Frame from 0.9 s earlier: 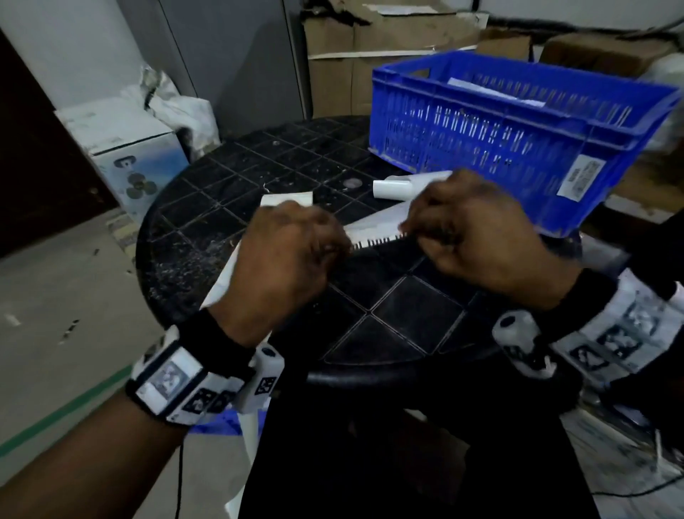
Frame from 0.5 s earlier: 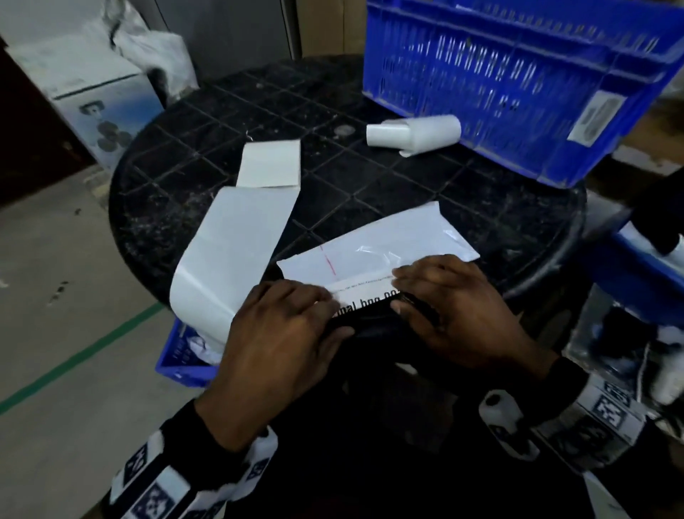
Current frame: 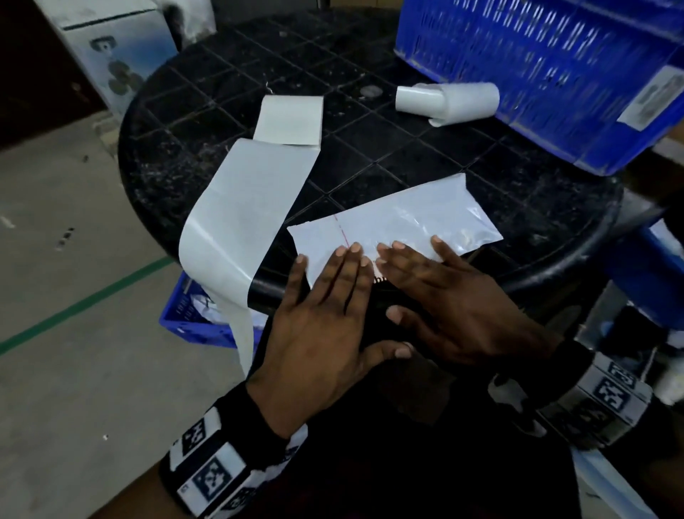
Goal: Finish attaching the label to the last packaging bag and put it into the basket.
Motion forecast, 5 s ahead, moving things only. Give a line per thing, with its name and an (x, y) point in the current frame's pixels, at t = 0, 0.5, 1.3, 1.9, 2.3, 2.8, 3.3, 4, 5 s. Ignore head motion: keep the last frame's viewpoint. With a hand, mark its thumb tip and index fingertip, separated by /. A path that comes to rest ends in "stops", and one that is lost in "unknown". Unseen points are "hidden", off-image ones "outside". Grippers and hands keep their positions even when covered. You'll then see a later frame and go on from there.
white packaging bag with barcode label: (393, 228) (395, 231) (404, 261) (430, 254) (429, 261) (430, 263) (459, 258) (478, 74) outside
left hand: (405, 342)/(358, 268) (399, 356)/(359, 274) (370, 282)/(371, 282) (356, 227)/(354, 226) (353, 220)/(348, 201) (408, 347)/(377, 248) (426, 279)/(404, 224) (459, 46)/(459, 42) outside
right hand: (396, 307)/(385, 257) (374, 348)/(385, 262) (438, 289)/(430, 274) (346, 304)/(364, 221) (347, 340)/(367, 238) (407, 340)/(426, 247) (476, 250)/(487, 210) (556, 26)/(556, 14) outside

